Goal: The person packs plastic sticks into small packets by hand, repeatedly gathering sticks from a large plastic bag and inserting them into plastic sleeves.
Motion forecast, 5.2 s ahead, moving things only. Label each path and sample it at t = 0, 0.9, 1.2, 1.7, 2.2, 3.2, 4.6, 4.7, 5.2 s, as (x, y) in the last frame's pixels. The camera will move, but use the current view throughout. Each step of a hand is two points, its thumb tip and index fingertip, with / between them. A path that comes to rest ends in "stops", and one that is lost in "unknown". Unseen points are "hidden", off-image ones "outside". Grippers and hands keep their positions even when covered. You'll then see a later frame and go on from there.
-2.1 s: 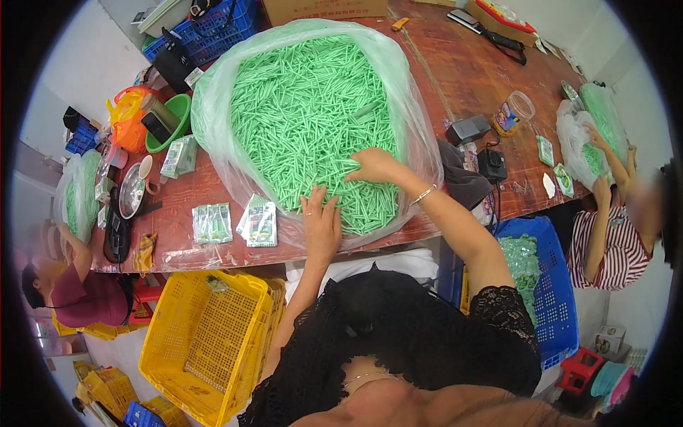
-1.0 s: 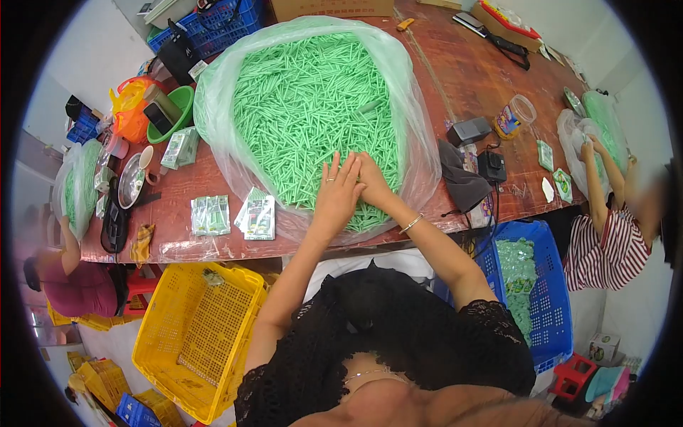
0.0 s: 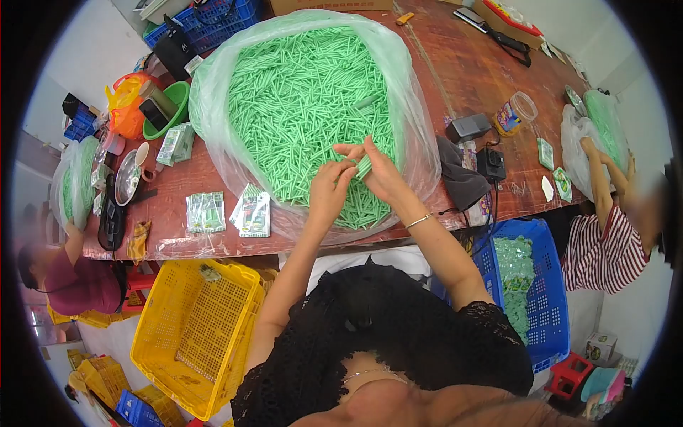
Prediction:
small printed plastic sleeve: (254, 213) (254, 213) (254, 213) (254, 211) (320, 183) (335, 188) (322, 188) (318, 187) (293, 199)
bunch of green plastic sticks: (362, 168) (362, 163) (358, 172) (356, 176) (342, 159) (343, 162) hidden hidden hidden
left hand: (352, 170)/(351, 167) (340, 176)/(349, 163) (300, 200)/(300, 193) (238, 207)/(234, 208) (313, 177)/(312, 177) (322, 176)/(330, 179) (311, 185)/(316, 182) (305, 185)/(311, 182) (275, 200)/(279, 195)
right hand: (372, 136)/(348, 158) (346, 155)/(349, 171) (338, 168)/(339, 171) (337, 172)/(336, 181) (325, 171)/(330, 164) (345, 130)/(317, 153) (327, 187)/(338, 185) (326, 184)/(337, 183) (310, 199)/(314, 194)

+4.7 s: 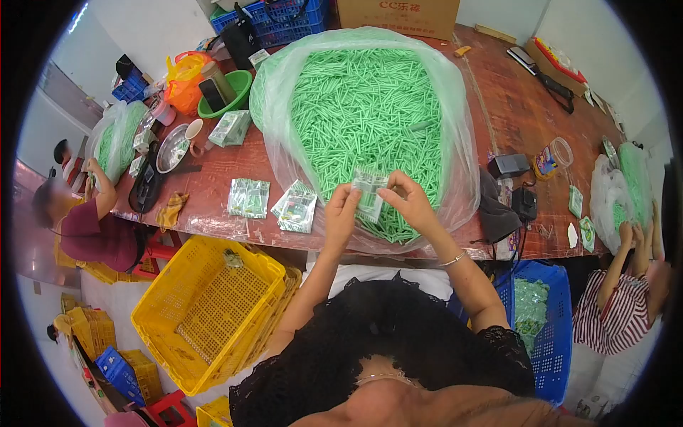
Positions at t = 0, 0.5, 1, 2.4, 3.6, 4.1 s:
small printed plastic sleeve: (369, 194) (342, 201) (262, 197) (267, 201) stops
left hand: (357, 190)/(362, 189) (325, 198)/(330, 195) (253, 208)/(244, 199) (373, 214)/(372, 199) (370, 200)/(369, 187) (385, 174)/(379, 157)
right hand: (377, 193)/(386, 194) (361, 203)/(365, 199) (385, 187)/(392, 190) (389, 192)/(397, 176) (391, 158)/(388, 170) (387, 173)/(392, 176)

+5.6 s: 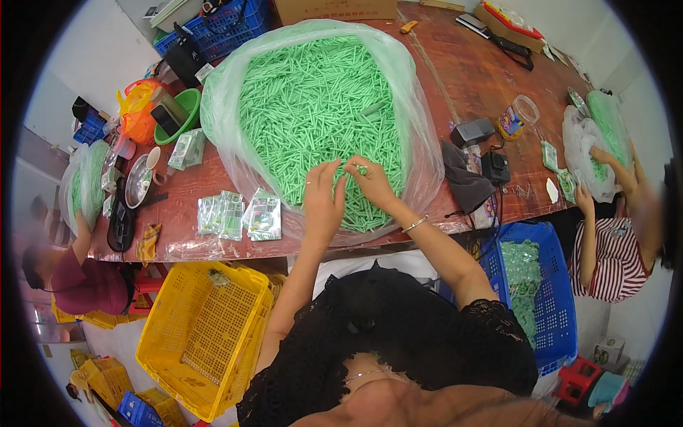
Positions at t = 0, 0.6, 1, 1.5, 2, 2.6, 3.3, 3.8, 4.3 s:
small printed plastic sleeve: (265, 218) (265, 218) (265, 218) (263, 211) (264, 216) (334, 205) (342, 204) (344, 186) (286, 205)
left hand: (342, 176)/(340, 162) (352, 173)/(353, 163) (329, 179)/(331, 168) (275, 198)/(268, 196) (250, 206)/(250, 204) (327, 190)/(325, 195) (332, 192)/(334, 193) (330, 187)/(332, 182) (273, 204)/(275, 198)
right hand: (347, 170)/(347, 169) (345, 177)/(345, 168) (350, 160)/(348, 169) (340, 176)/(340, 188) (330, 182)/(334, 181) (336, 187)/(344, 188) (333, 164)/(315, 177) (343, 192)/(354, 180) (306, 198)/(308, 194)

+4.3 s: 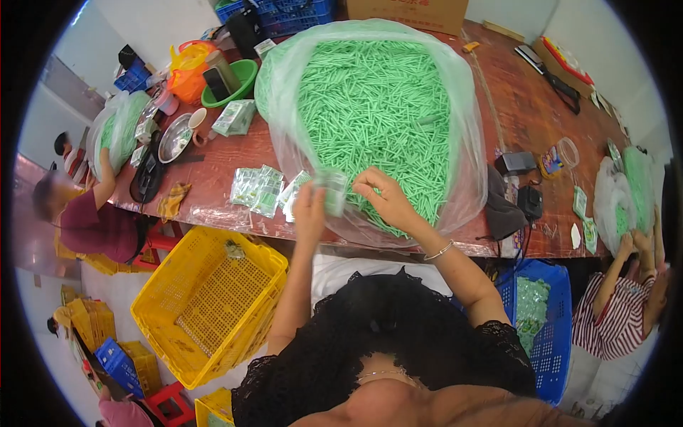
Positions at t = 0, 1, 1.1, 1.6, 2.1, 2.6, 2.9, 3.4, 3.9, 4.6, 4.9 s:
left hand: (320, 189)/(322, 183) (269, 191)/(254, 178) (268, 194)/(254, 179) (249, 194)/(235, 175) (249, 188)/(229, 170) (259, 188)/(244, 161) (239, 178)/(230, 157) (234, 203)/(224, 196) (242, 196)/(236, 188) (243, 196)/(238, 186) (246, 194)/(239, 183)
right hand: (356, 191)/(357, 187) (280, 202)/(275, 195) (280, 200)/(274, 193) (242, 204)/(238, 177) (244, 194)/(239, 169) (249, 198)/(243, 169) (247, 197)/(243, 170) (248, 198)/(241, 180) stops

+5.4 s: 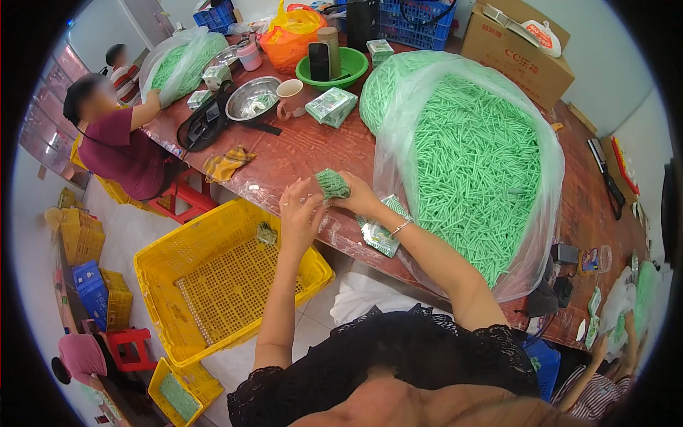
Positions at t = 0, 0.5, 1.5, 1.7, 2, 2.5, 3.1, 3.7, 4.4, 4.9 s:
stack of filled packets: (332, 185) (332, 185) (333, 187) (333, 189) (332, 188) (338, 178) (320, 185) (302, 193) (262, 248) (270, 241)
left hand: (322, 207)/(321, 198) (327, 206)/(324, 188) (327, 194)/(321, 175) (327, 191)/(320, 174) (330, 192)/(323, 174) (320, 192)/(311, 170) (330, 194)/(312, 171) (325, 203)/(293, 182) (269, 253)/(265, 249) (278, 252)/(257, 240)
right hand: (330, 203)/(329, 179) (330, 204)/(329, 178) (328, 206)/(329, 179) (326, 205)/(328, 179) (326, 206)/(328, 179) (327, 193)/(326, 176) (318, 209)/(313, 188) (305, 204)/(304, 184) (310, 251)/(296, 207) (310, 253)/(293, 206)

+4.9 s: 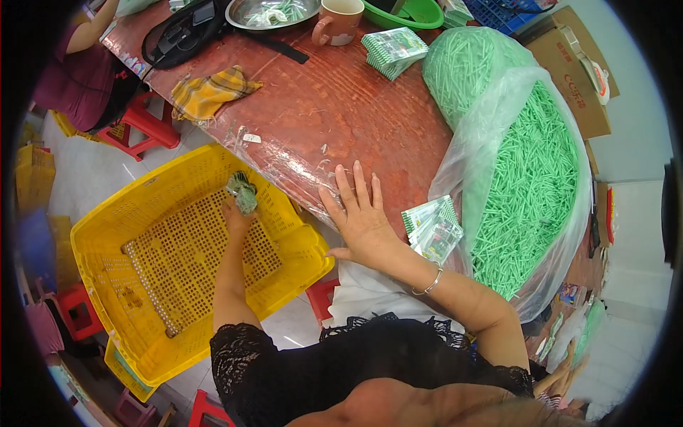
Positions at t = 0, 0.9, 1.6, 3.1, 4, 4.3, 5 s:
stack of filled packets: (245, 199) (248, 203) (265, 220) stops
left hand: (254, 213)/(228, 194) (248, 221)/(233, 205) (279, 236)/(268, 230) (389, 346)/(387, 337) (494, 291)/(496, 286) (514, 290)/(509, 292) unknown
right hand: (331, 253)/(322, 187) (331, 251)/(323, 187) (349, 275)/(344, 218) (517, 276)/(514, 275) (514, 241)/(517, 235) (542, 252)/(533, 248) (504, 252)/(514, 247)

